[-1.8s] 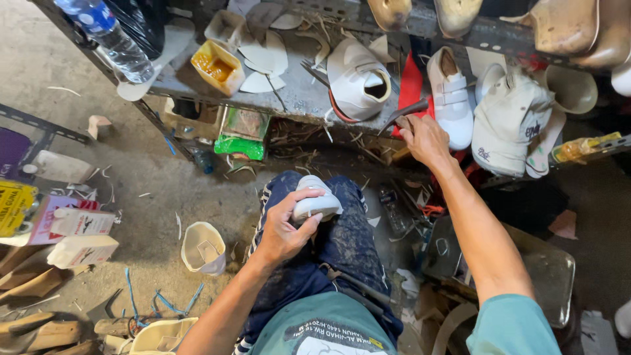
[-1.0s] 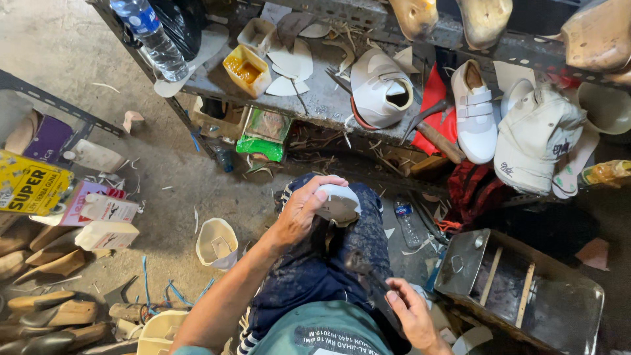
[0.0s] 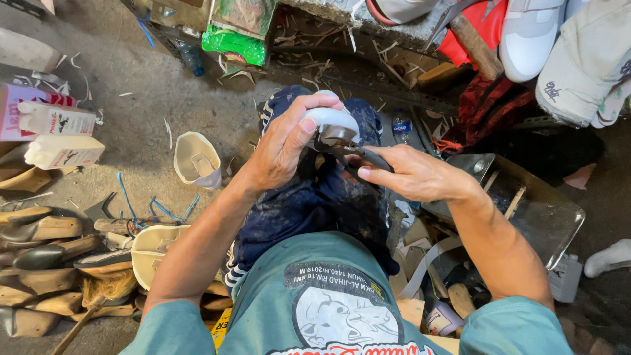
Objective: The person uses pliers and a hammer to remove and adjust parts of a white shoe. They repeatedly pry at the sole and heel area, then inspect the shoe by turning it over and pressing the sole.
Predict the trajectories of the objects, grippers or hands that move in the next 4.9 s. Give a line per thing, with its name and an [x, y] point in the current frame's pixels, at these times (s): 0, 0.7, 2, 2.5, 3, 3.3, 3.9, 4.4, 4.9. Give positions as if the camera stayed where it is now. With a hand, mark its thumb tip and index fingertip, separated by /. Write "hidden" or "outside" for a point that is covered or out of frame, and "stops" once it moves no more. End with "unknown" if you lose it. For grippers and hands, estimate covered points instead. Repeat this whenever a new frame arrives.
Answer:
metal pincer pliers: [357, 154] [410, 175] [358, 155] [367, 160] [356, 159] [364, 188] [348, 182] [347, 149] [342, 175]
left hand: [311, 120]/[334, 99] [299, 102]/[323, 91] [315, 121]/[332, 102] [324, 134]/[341, 111] [317, 134]/[333, 112] [330, 161]/[344, 138] [316, 128]/[326, 109] [311, 125]/[322, 107] [318, 141]/[330, 121]
right hand: [360, 168]/[353, 173] [414, 180]/[378, 183] [371, 175]/[363, 164] [381, 180]/[381, 191] [370, 175]/[372, 163] [381, 199]/[377, 189] [357, 195]/[355, 181] [353, 168]/[357, 166] [346, 188]/[343, 190]

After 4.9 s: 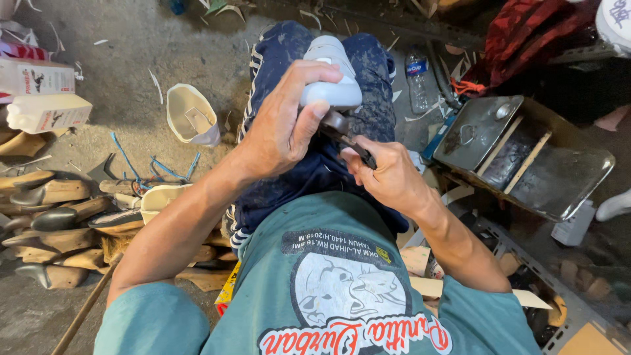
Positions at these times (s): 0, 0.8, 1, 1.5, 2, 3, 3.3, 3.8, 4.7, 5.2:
white shoe on a last: [330, 77] [348, 64] [354, 63] [360, 72] [364, 65] [360, 57] [355, 57] [346, 58] [328, 57] [329, 105]
metal pincer pliers: [351, 142] [370, 179] stops
wooden-handled cobbler's hammer: outside outside outside [517, 55] [524, 57] [488, 52] [485, 58] [481, 37] [436, 36] [439, 57]
left hand: [321, 105]/[336, 76] [356, 83]/[340, 10] [364, 81]/[350, 8] [369, 88]/[360, 10] [378, 83]/outside [374, 73]/outside [366, 69]/outside [353, 71]/outside [328, 71]/outside [291, 86]/[267, 45]
right hand: [356, 154]/[352, 156] outside [517, 8]/outside [468, 96]/[461, 78] [470, 93]/[467, 71] [441, 82]/[454, 61] [444, 87]/[454, 66] [429, 75]/[426, 57] [405, 73]/[407, 44] [406, 82]/[400, 80]

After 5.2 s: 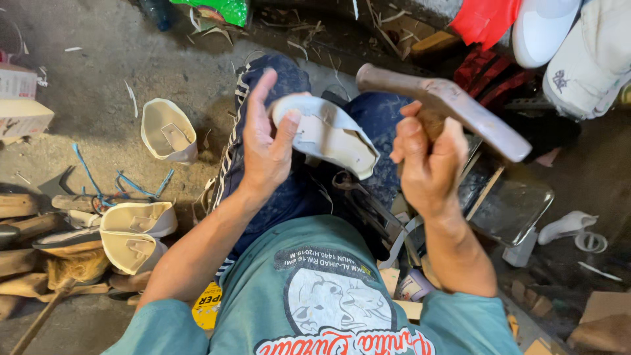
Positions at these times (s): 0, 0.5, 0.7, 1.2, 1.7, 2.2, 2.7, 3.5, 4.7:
white shoe on a last: [325, 133] [298, 134] [301, 132] [301, 133] [308, 133] [303, 148] [337, 134] [331, 146] [344, 163]
metal pincer pliers: [363, 200] [363, 200] [363, 200] [363, 200] [363, 200] [363, 200] [363, 200] [382, 206] [415, 155]
wooden-handled cobbler's hammer: [439, 108] [291, 134] [305, 143] [299, 135] [312, 145] [410, 88] [491, 22] [505, 58] [505, 58]
left hand: [291, 114]/[267, 72] [294, 125]/[267, 87] [293, 125]/[266, 86] [306, 133]/[292, 96] [306, 130]/[293, 95] [293, 143]/[288, 109] [320, 187]/[313, 157] [340, 94]/[357, 74] [348, 191]/[340, 117]
right hand: [403, 122]/[395, 117] [314, 143]/[320, 131] [310, 143]/[314, 130] [318, 142]/[322, 134] [316, 137]/[319, 133] [397, 98]/[404, 94] [457, 26]/outside [381, 209]/[362, 202] [387, 169]/[385, 155]

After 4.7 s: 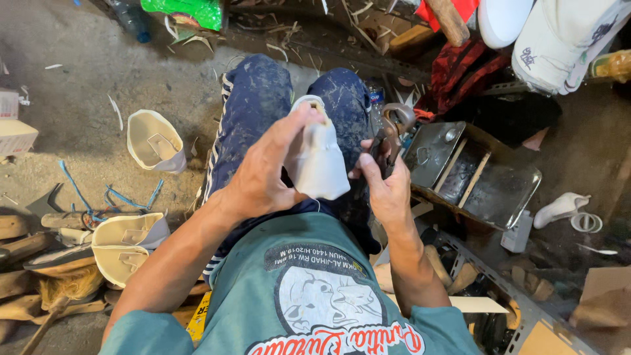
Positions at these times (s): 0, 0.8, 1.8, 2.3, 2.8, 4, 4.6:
white shoe on a last: [315, 151] [327, 147] [325, 164] [306, 146] [301, 105] [305, 199] [306, 224]
metal pincer pliers: [389, 143] [370, 223] [406, 218] [438, 7] [369, 160] [357, 117] [347, 124]
left hand: [323, 179]/[306, 105] [319, 170]/[314, 110] [325, 182]/[329, 140] [308, 176]/[296, 110] [316, 138]/[265, 59] [306, 138]/[306, 125] [320, 166]/[313, 151]
right hand: [363, 158]/[361, 145] [377, 243]/[354, 220] [404, 229]/[406, 255] [472, 4]/outside [367, 181]/[355, 162] [323, 152]/[348, 119] [337, 143]/[341, 125]

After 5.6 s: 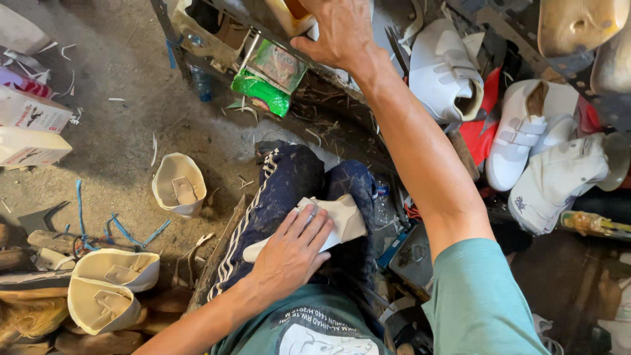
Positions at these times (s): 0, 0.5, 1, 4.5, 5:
white shoe on a last: [317, 227] [301, 215] [358, 155] [359, 204] [409, 216]
metal pincer pliers: [363, 275] [352, 301] stops
left hand: [329, 257]/[331, 223] [273, 246]/[255, 212] [367, 145]/[352, 106] [375, 237]/[355, 183] [416, 246]/[408, 191]
right hand: [295, 41]/[303, 5] [305, 20]/outside [405, 85]/[410, 83] unknown

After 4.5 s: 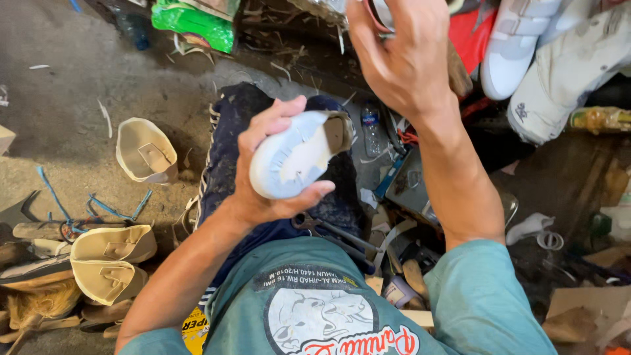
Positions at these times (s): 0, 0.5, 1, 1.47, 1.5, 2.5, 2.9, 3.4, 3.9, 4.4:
white shoe on a last: [299, 153] [364, 156] [365, 191] [339, 201] [339, 202] [332, 201] [333, 204] [342, 203] [336, 204] [337, 199]
left hand: [328, 188]/[286, 127] [381, 190]/[357, 125] [375, 235]/[355, 200] [353, 254]/[333, 244] [352, 253]/[333, 245] [332, 251]/[328, 251] [333, 253]/[329, 250] [354, 259]/[334, 229] [347, 255]/[315, 215] [347, 255]/[312, 220]

